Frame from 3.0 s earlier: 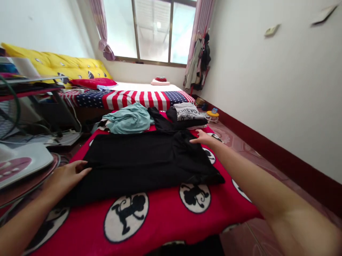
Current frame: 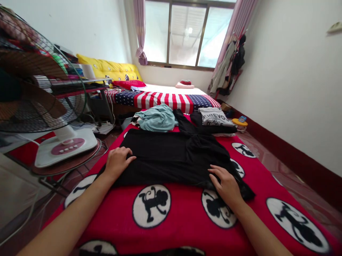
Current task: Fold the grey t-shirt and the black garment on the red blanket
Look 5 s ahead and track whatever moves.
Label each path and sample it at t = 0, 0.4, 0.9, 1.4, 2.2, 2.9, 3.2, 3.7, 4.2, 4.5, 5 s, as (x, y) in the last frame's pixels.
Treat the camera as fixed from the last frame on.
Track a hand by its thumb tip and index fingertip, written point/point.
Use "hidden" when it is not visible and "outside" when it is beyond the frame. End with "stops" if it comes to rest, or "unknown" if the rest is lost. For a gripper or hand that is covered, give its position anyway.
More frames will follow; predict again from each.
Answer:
black long-sleeved garment: (172, 158) (165, 158) (163, 157) (163, 158) (170, 160) (171, 159) (171, 159) (170, 160) stops
left hand: (135, 155)/(130, 154) (177, 168)/(180, 160) (177, 169)/(179, 161) (177, 164)/(176, 150) (149, 150)/(149, 142) (155, 181)/(153, 177) (139, 175)/(131, 179) (135, 157)/(134, 156) (139, 157)/(135, 158) (137, 148)/(135, 148) (123, 143)/(123, 144)
right hand: (211, 174)/(208, 171) (208, 157)/(206, 159) (201, 144)/(199, 140) (224, 126)/(221, 120) (191, 168)/(190, 159) (192, 167)/(193, 171) (191, 168)/(191, 171) (193, 156)/(193, 154) (187, 153)/(187, 153) (192, 147)/(191, 147) (182, 156)/(183, 156)

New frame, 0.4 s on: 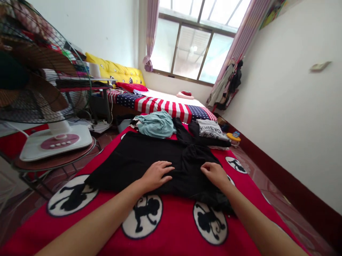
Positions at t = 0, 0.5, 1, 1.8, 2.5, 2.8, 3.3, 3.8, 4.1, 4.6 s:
left hand: (172, 176)/(175, 169) (171, 178)/(174, 169) (172, 172)/(172, 158) (147, 155)/(147, 147) (148, 188)/(146, 183) (132, 180)/(124, 183) (131, 160)/(129, 159) (134, 161)/(130, 161) (134, 151)/(131, 152) (121, 145)/(120, 146)
right hand: (202, 168)/(201, 170) (196, 154)/(195, 150) (220, 140)/(217, 134) (185, 177)/(185, 169) (187, 177)/(187, 181) (186, 178)/(185, 181) (189, 165)/(188, 163) (182, 162)/(182, 162) (188, 157)/(187, 157) (178, 164)/(179, 165)

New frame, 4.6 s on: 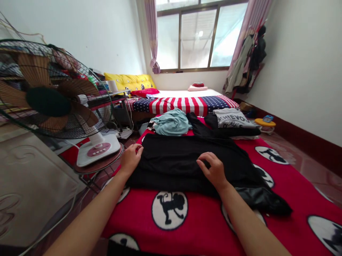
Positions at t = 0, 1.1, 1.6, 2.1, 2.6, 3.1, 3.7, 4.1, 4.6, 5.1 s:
left hand: (142, 147)/(142, 148) (159, 165)/(155, 156) (197, 160)/(203, 161) (203, 182)/(205, 170) (197, 170)/(200, 171) (198, 171)/(197, 164) (195, 175)/(194, 162) (157, 162)/(152, 153) (155, 162)/(147, 154) (198, 164)/(199, 155)
right hand: (198, 160)/(199, 161) (183, 176)/(185, 177) (185, 181)/(182, 176) (248, 181)/(244, 171) (253, 179)/(248, 175) (234, 167)/(226, 163) (204, 173)/(205, 161) stops

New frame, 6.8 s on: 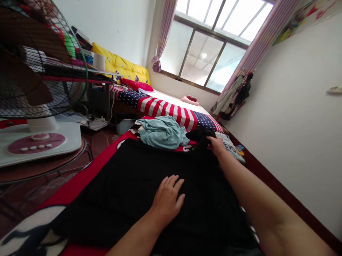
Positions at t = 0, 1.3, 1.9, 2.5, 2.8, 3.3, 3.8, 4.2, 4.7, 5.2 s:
black long-sleeved garment: hidden (161, 204) (171, 221) (167, 212) (169, 211) (166, 212) stops
left hand: (183, 194)/(185, 180) (139, 151)/(144, 150) (123, 163)/(129, 161) (115, 176)/(125, 174) (144, 192)/(145, 186) (197, 201)/(198, 189) (177, 208)/(178, 185) (136, 181)/(130, 174) (131, 179)/(135, 164) (204, 238)/(207, 214)

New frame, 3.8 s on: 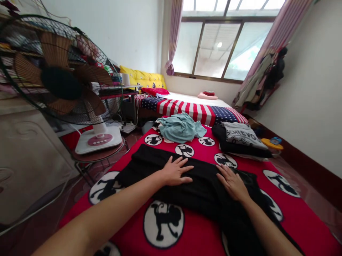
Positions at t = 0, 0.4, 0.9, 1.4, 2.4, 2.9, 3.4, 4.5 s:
left hand: (192, 180)/(193, 166) (159, 159)/(155, 157) (157, 161)/(158, 151) (212, 196)/(216, 182) unknown
right hand: (219, 175)/(216, 166) (218, 174)/(216, 165) (231, 173)/(224, 171) outside (265, 246)/(242, 205) (254, 209)/(246, 204) (229, 170)/(228, 175) (245, 178)/(241, 172)

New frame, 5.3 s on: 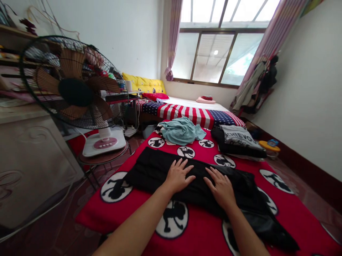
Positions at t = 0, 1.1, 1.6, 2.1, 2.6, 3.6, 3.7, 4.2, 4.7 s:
black long-sleeved garment: (190, 181) (191, 182) (186, 180) (185, 180) (187, 182) (209, 185) (216, 181) (229, 190) (231, 191)
left hand: (196, 177)/(194, 166) (181, 164)/(183, 162) (160, 156)/(155, 149) (151, 152)/(152, 150) (165, 162)/(164, 156) (179, 160)/(178, 153) (182, 162)/(180, 158) (205, 175)/(206, 167) (221, 191)/(214, 169)
right hand: (205, 178)/(205, 169) (209, 177)/(208, 171) (225, 179)/(226, 176) (218, 171)/(216, 168) (185, 182)/(188, 169) (201, 163)/(203, 157) (222, 164)/(222, 156) (258, 189)/(259, 184) (233, 174)/(235, 165)

